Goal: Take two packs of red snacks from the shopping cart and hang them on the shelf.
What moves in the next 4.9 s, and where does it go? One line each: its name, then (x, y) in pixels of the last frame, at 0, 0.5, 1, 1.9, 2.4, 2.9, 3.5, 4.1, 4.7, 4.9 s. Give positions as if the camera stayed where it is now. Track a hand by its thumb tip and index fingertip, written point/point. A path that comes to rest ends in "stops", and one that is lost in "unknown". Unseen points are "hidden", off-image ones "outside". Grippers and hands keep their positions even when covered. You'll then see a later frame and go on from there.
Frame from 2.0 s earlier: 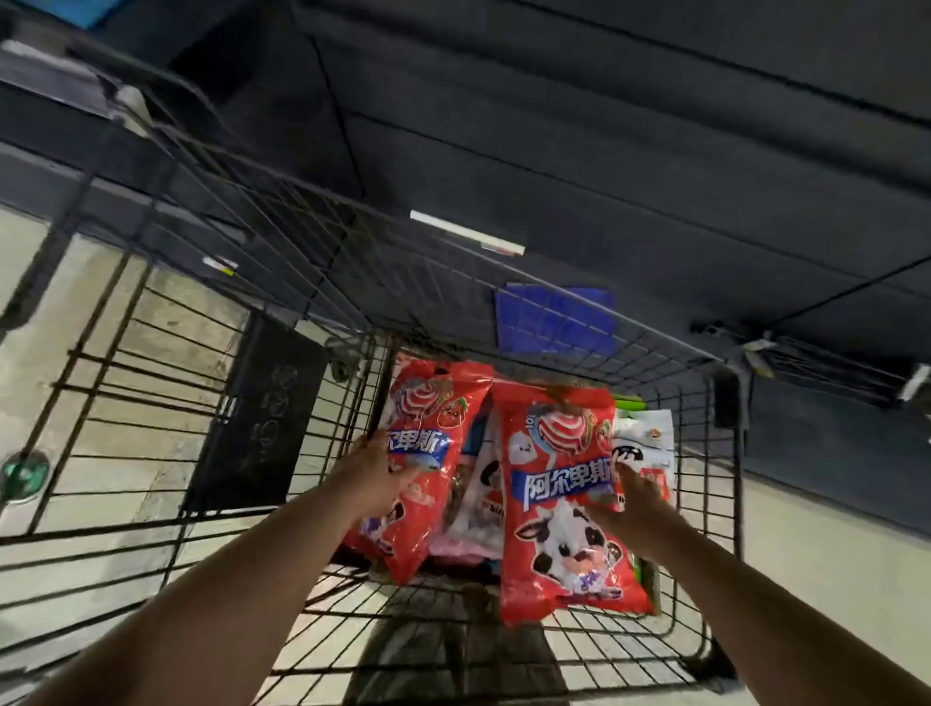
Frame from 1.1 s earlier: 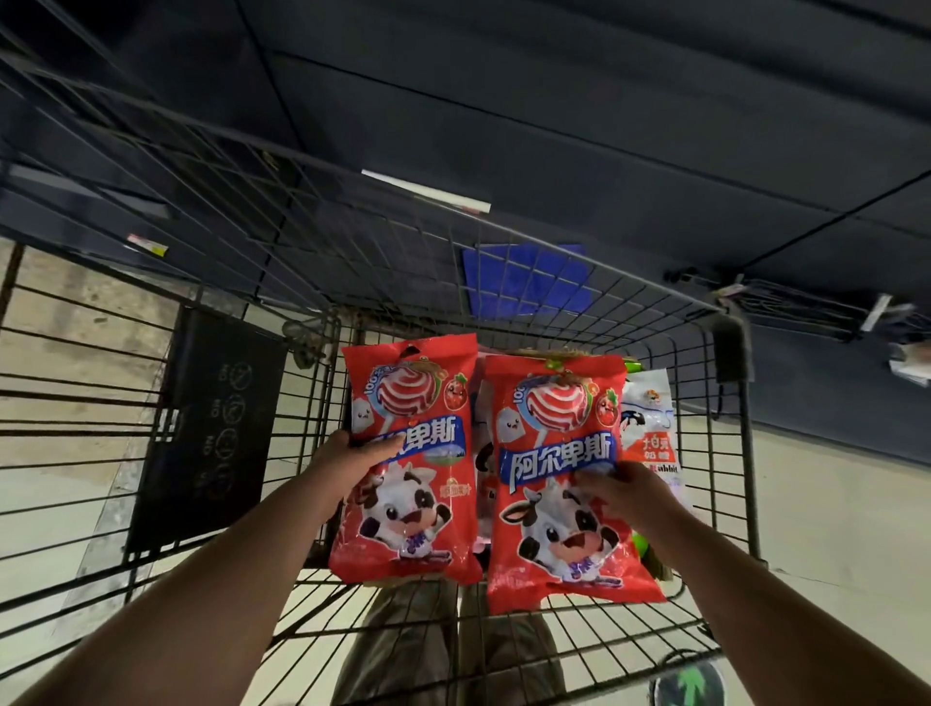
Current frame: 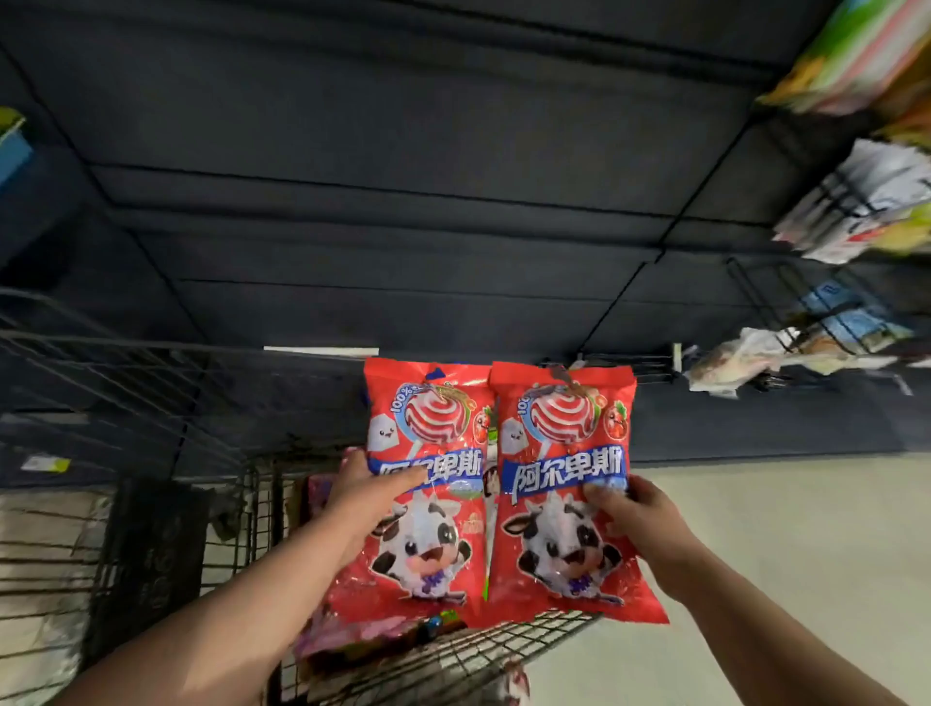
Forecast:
red Alpenliebe lollipop bag: (422, 491) (641, 504) outside outside (861, 378) (810, 374) (769, 379) (767, 366) (785, 370) (799, 362)
red Alpenliebe lollipop bag: (564, 491) (908, 595) outside outside outside outside (902, 318) (850, 293) (797, 264) (795, 182)
left hand: (429, 475)/(408, 457) (655, 485)/(630, 456) outside outside (902, 368)/(827, 353) (816, 358)/(798, 350) (784, 359)/(739, 356) (785, 354)/(734, 348) (784, 367)/(762, 346) (804, 362)/(771, 341)
right hand: (578, 486)/(586, 482) (864, 570)/(844, 559) outside outside outside outside/(916, 332) (892, 322)/(879, 314) (838, 303)/(833, 296) (801, 294)/(785, 288) (831, 332)/(803, 317)

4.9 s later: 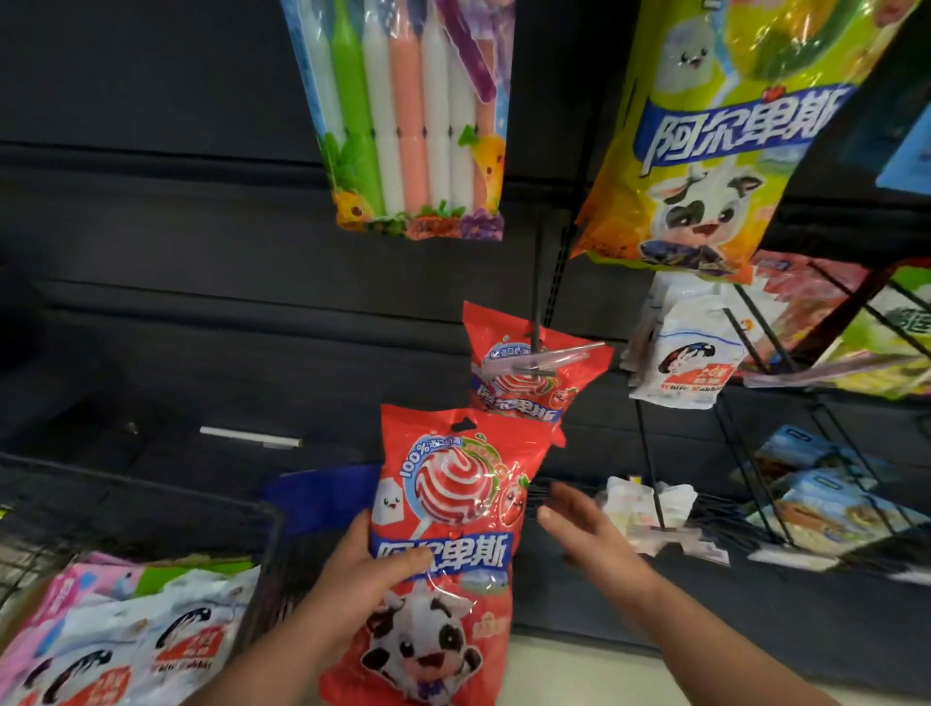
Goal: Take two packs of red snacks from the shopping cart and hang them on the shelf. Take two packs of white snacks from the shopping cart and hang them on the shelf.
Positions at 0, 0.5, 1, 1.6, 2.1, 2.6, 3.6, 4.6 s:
red Alpenliebe lollipop bag: (444, 556) (513, 527) (514, 490) (521, 441) (525, 406) (512, 409) stops
left hand: (436, 558)/(412, 517) (508, 521)/(483, 479) (507, 478)/(483, 440) (515, 431)/(493, 405) (515, 417)/(501, 397) (458, 467)/(441, 403) outside outside
right hand: (526, 516)/(543, 483) (538, 542)/(551, 499) (537, 490)/(553, 458) (537, 436)/(553, 411) (535, 420)/(554, 398) (546, 481)/(553, 420) outside outside/(52, 688)

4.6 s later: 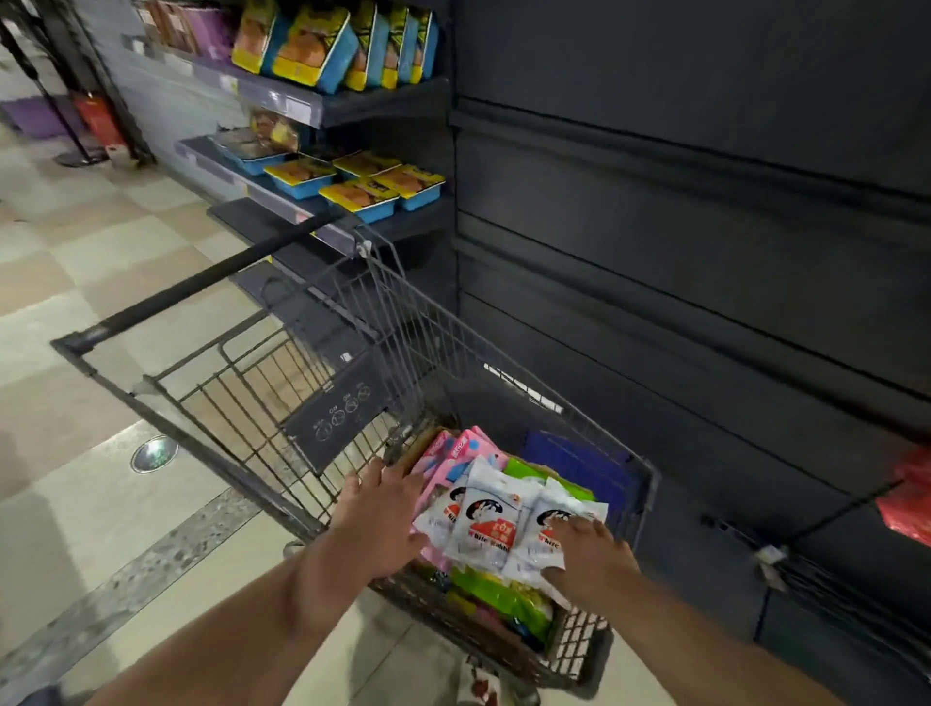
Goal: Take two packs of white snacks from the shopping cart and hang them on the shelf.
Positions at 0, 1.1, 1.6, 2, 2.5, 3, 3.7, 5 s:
White Rabbit candy bag: (489, 520) (487, 520) (482, 527) (470, 495) (526, 480) (707, 628) outside outside
White Rabbit candy bag: (556, 534) (551, 535) (549, 533) (536, 531) (607, 546) outside hidden outside
left hand: (431, 531)/(420, 464) (496, 526)/(477, 506) (481, 522)/(479, 512) (467, 487)/(476, 464) (517, 465)/(527, 459) (708, 607)/(716, 608) outside outside
right hand: (541, 566)/(550, 516) (540, 541)/(565, 519) (533, 524)/(575, 530) (537, 538)/(545, 521) (605, 577)/(634, 551) outside unknown

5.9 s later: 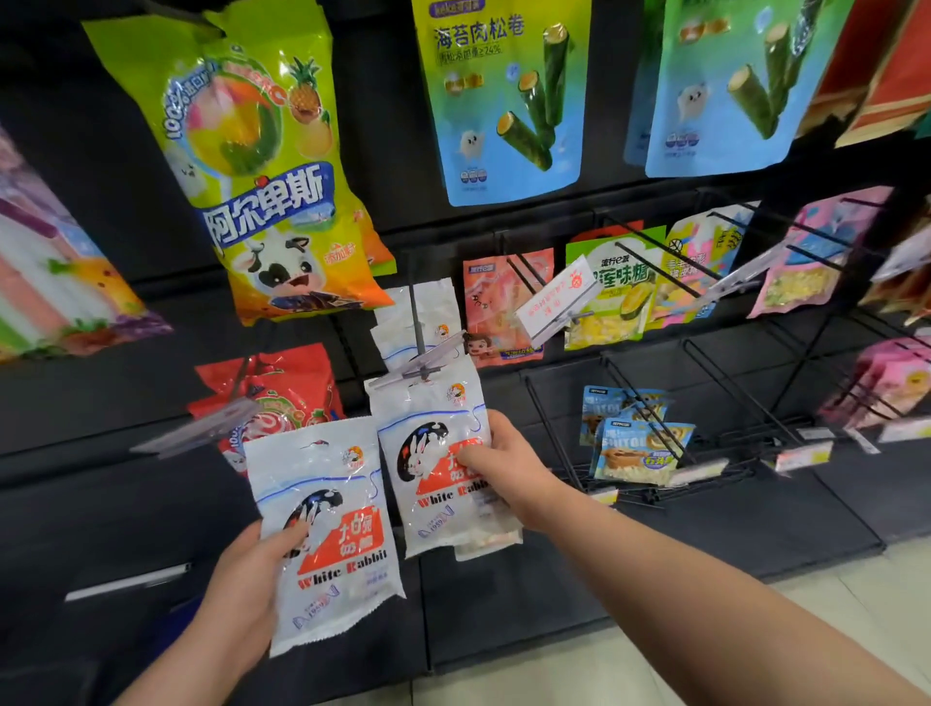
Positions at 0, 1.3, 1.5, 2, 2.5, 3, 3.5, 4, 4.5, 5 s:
White Rabbit candy bag: (327, 528) (322, 520) (326, 521) (342, 514) (410, 490) (442, 471) (439, 452) (438, 434) (432, 409) (433, 388)
White Rabbit candy bag: (441, 456) (445, 443) (443, 438) (441, 411) (423, 362) stops
left hand: (313, 527)/(320, 512) (314, 516)/(320, 499) (318, 516)/(325, 504) (330, 509)/(340, 492) (396, 488)/(404, 466) (389, 411)/(433, 425) (391, 380)/(402, 386) (394, 373)/(400, 378) (403, 380)/(403, 369) (403, 366)/(401, 358)
right hand: (455, 451)/(458, 423) (460, 442)/(468, 409) (456, 434)/(463, 407) (453, 406)/(455, 386) (438, 456)/(440, 462) (463, 429)/(463, 423) (462, 420)/(459, 414) (452, 368)/(445, 378) (452, 363)/(449, 373) (450, 368)/(461, 359)

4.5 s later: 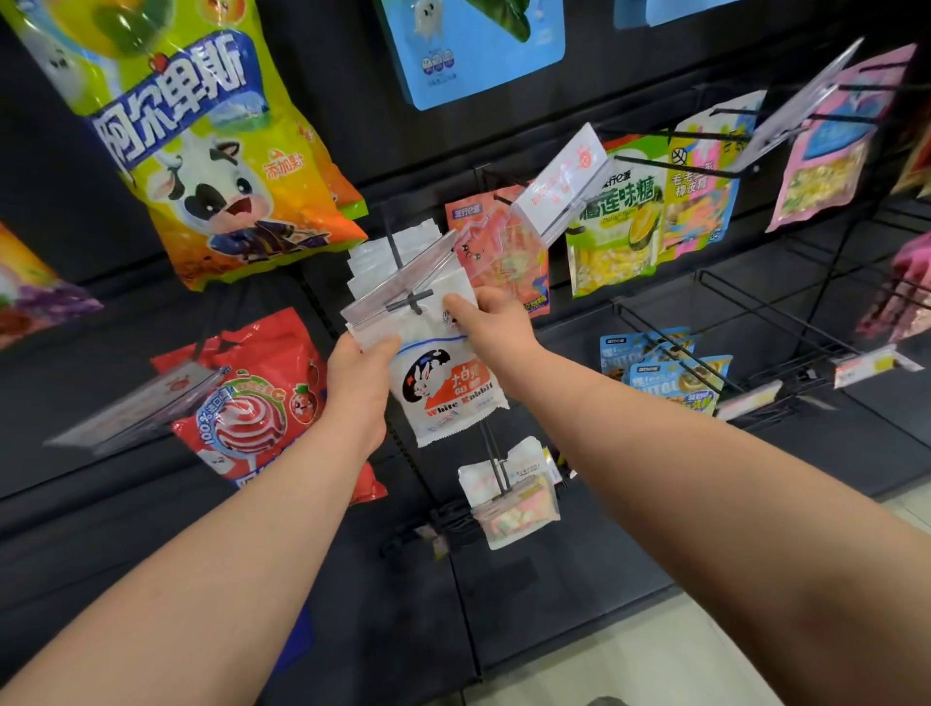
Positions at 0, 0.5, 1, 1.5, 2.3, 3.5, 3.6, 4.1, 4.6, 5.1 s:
White Rabbit candy bag: (433, 360) (432, 341) (426, 350) stops
left hand: (394, 332)/(391, 318) (392, 319)/(389, 313) (404, 394)/(358, 350) (334, 551)/(261, 502) unknown
right hand: (449, 300)/(447, 314) (447, 313)/(459, 304) (488, 404)/(488, 352) (420, 502)/(397, 447) outside outside outside outside outside outside

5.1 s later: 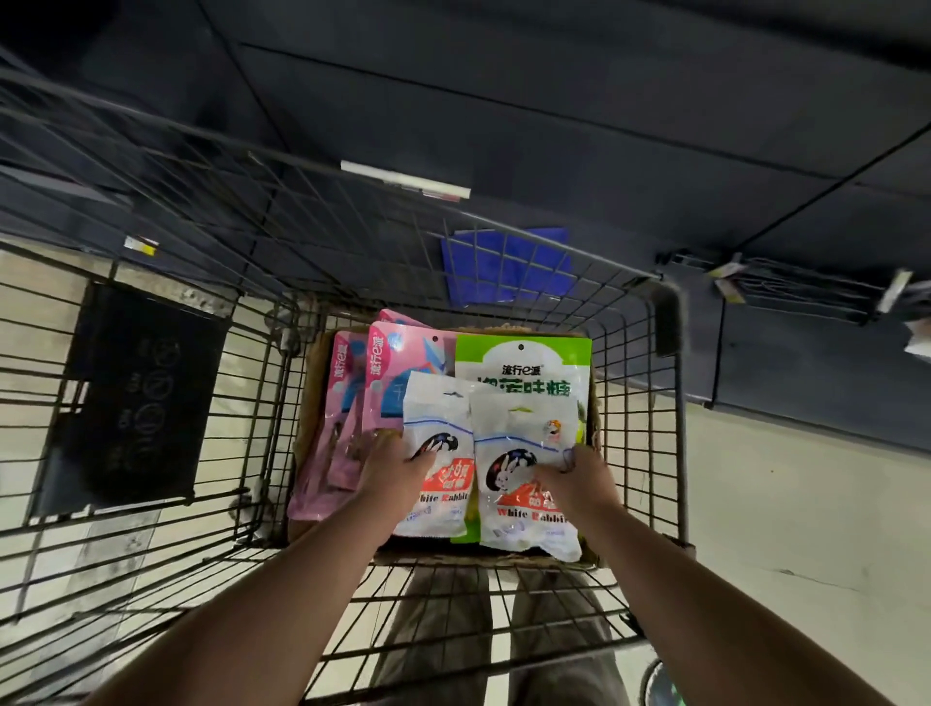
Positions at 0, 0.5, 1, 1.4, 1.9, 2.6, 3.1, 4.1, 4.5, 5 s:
White Rabbit candy bag: (438, 457) (530, 437) outside outside outside outside outside outside outside outside
White Rabbit candy bag: (527, 473) (674, 485) outside outside outside outside outside outside outside outside
left hand: (431, 448)/(423, 445) (528, 418)/(514, 424) outside/(878, 463) outside outside outside outside outside outside outside
right hand: (529, 468)/(549, 469) (694, 474)/(695, 467) outside outside outside outside outside outside outside outside

